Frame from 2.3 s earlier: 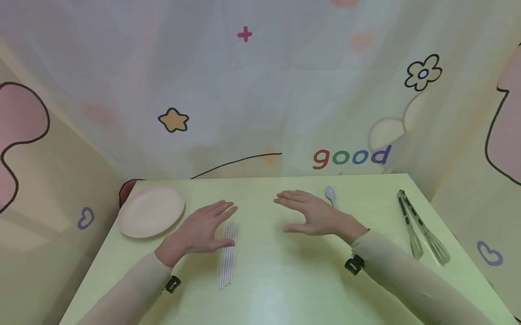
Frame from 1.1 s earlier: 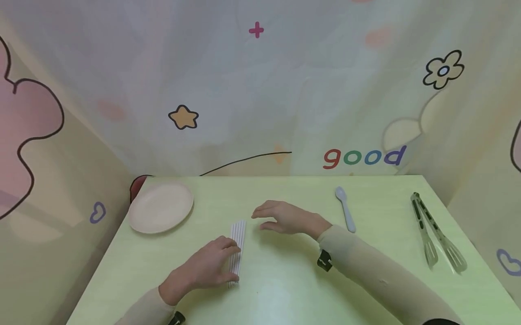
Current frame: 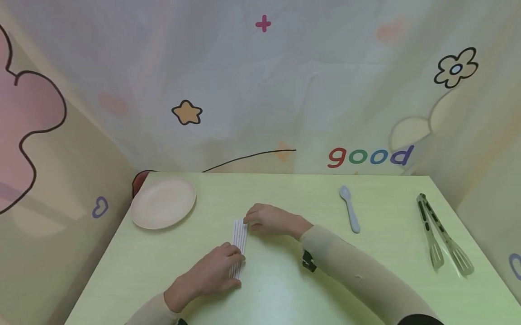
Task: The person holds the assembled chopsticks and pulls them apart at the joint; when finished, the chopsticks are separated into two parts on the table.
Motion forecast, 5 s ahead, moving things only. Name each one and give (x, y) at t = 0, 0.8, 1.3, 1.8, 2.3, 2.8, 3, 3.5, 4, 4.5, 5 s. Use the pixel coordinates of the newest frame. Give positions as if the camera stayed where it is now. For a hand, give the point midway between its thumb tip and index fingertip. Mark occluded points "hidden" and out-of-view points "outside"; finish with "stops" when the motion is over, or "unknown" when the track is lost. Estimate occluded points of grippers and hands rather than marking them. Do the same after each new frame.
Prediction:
white chopstick lower half: (242, 265) (242, 265) (243, 260) (243, 260) (244, 257) (244, 257) (244, 255) (243, 248) (244, 244) (253, 232) (257, 225)
white chopstick upper half: (246, 235) (246, 235) (247, 236) (247, 236) (247, 238) (248, 238) (248, 236) (251, 231) (259, 228) (270, 221) (277, 218)
left hand: (247, 265) (244, 268) (245, 269) (245, 270) (244, 271) (245, 269) (247, 264) (247, 252) (249, 239) (254, 231) (259, 223)
right hand: (252, 222) (251, 225) (251, 225) (251, 227) (250, 229) (251, 226) (252, 224) (257, 218) (267, 214) (277, 211) (285, 209)

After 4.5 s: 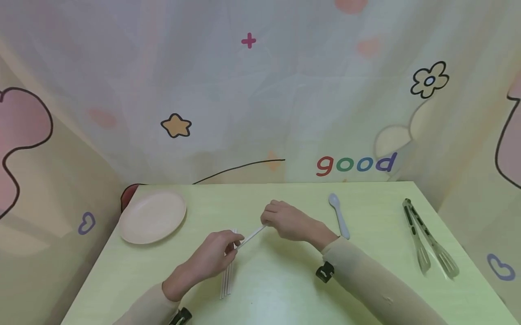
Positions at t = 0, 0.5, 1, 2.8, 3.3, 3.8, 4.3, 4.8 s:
white chopstick lower half: (243, 242) (247, 235) (251, 227) (221, 202) (240, 210) (247, 208) (255, 211) (260, 211)
white chopstick upper half: (260, 229) (266, 226) (272, 220) (333, 209) (315, 220) (317, 233) (314, 245) (312, 252)
left hand: (245, 240) (250, 232) (259, 224) (229, 205) (241, 208) (250, 207) (256, 210) (260, 210)
right hand: (267, 220) (275, 218) (282, 213) (332, 209) (321, 218) (322, 229) (319, 240) (317, 247)

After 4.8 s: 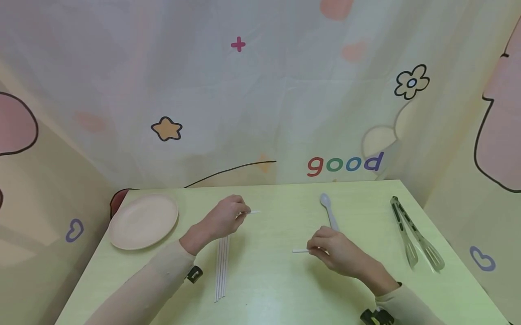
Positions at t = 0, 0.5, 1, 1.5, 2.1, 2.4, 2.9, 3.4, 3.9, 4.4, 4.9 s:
white chopstick lower half: (252, 212) (256, 215) (260, 220) (261, 225) (261, 233) (262, 234) (262, 234) (256, 235) stops
white chopstick upper half: (304, 251) (304, 260) (304, 269) (304, 277) stops
left hand: (252, 211) (256, 213) (260, 218) (262, 222) (261, 227) (262, 228) (263, 228) (255, 221) (248, 228) (240, 241) (235, 255)
right hand: (309, 246) (309, 253) (309, 261) (309, 266) (309, 270) stops

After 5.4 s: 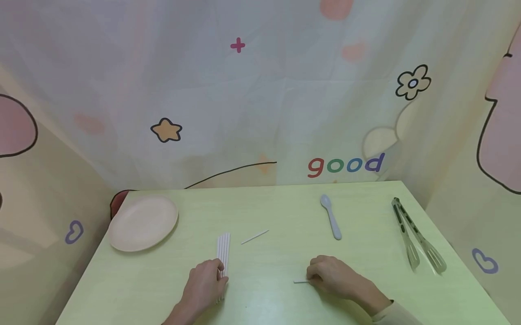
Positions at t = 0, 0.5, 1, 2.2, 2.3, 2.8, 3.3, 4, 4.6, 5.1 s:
white chopstick lower half: (225, 275) (225, 275) (228, 274) (234, 271) (234, 271) (231, 274) (228, 270) (233, 250) (249, 235) (258, 229)
white chopstick upper half: (228, 248) (228, 248) (230, 248) (241, 248) (242, 247) (242, 249) (247, 244) (257, 234) (278, 227) (287, 227)
left hand: (231, 266) (230, 271) (232, 273) (236, 277) (235, 277) (232, 274) (227, 267) (228, 249) (241, 233) (251, 227)

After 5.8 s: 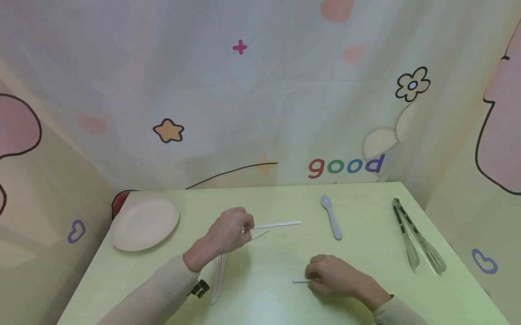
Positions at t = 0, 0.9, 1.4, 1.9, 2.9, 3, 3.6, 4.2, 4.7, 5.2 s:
white chopstick lower half: (260, 227) (258, 223) (258, 224) (261, 224) (267, 224) (267, 224) (265, 225) (235, 221) (245, 220) (252, 221)
white chopstick upper half: (287, 223) (287, 221) (287, 222) (291, 223) (288, 224) (288, 224) (288, 224) (316, 225) (312, 231) (310, 244)
left hand: (253, 226) (251, 223) (251, 223) (254, 223) (262, 223) (262, 223) (258, 224) (232, 219) (241, 220) (248, 221)
right hand: (309, 274) (312, 241) (309, 224) (294, 221) (293, 222) (294, 221) (294, 222) (322, 221) (317, 229) (315, 239)

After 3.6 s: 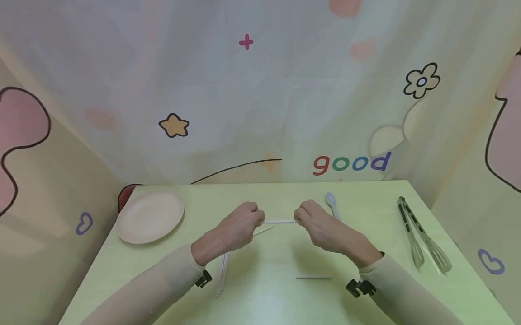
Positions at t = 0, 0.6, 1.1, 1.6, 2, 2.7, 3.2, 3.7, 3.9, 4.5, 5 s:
white chopstick lower half: (269, 221) (239, 217) (249, 216) (256, 217) (260, 218) (263, 223) (262, 227) (263, 228) stops
white chopstick upper half: (291, 221) (320, 223) (316, 228) (314, 241) (310, 254) (307, 266) (307, 272) stops
left hand: (262, 220) (236, 215) (245, 215) (252, 217) (256, 218) (259, 223) stops
right hand: (298, 218) (326, 219) (320, 226) (319, 236) (316, 247) (313, 258) (312, 263) (312, 265) stops

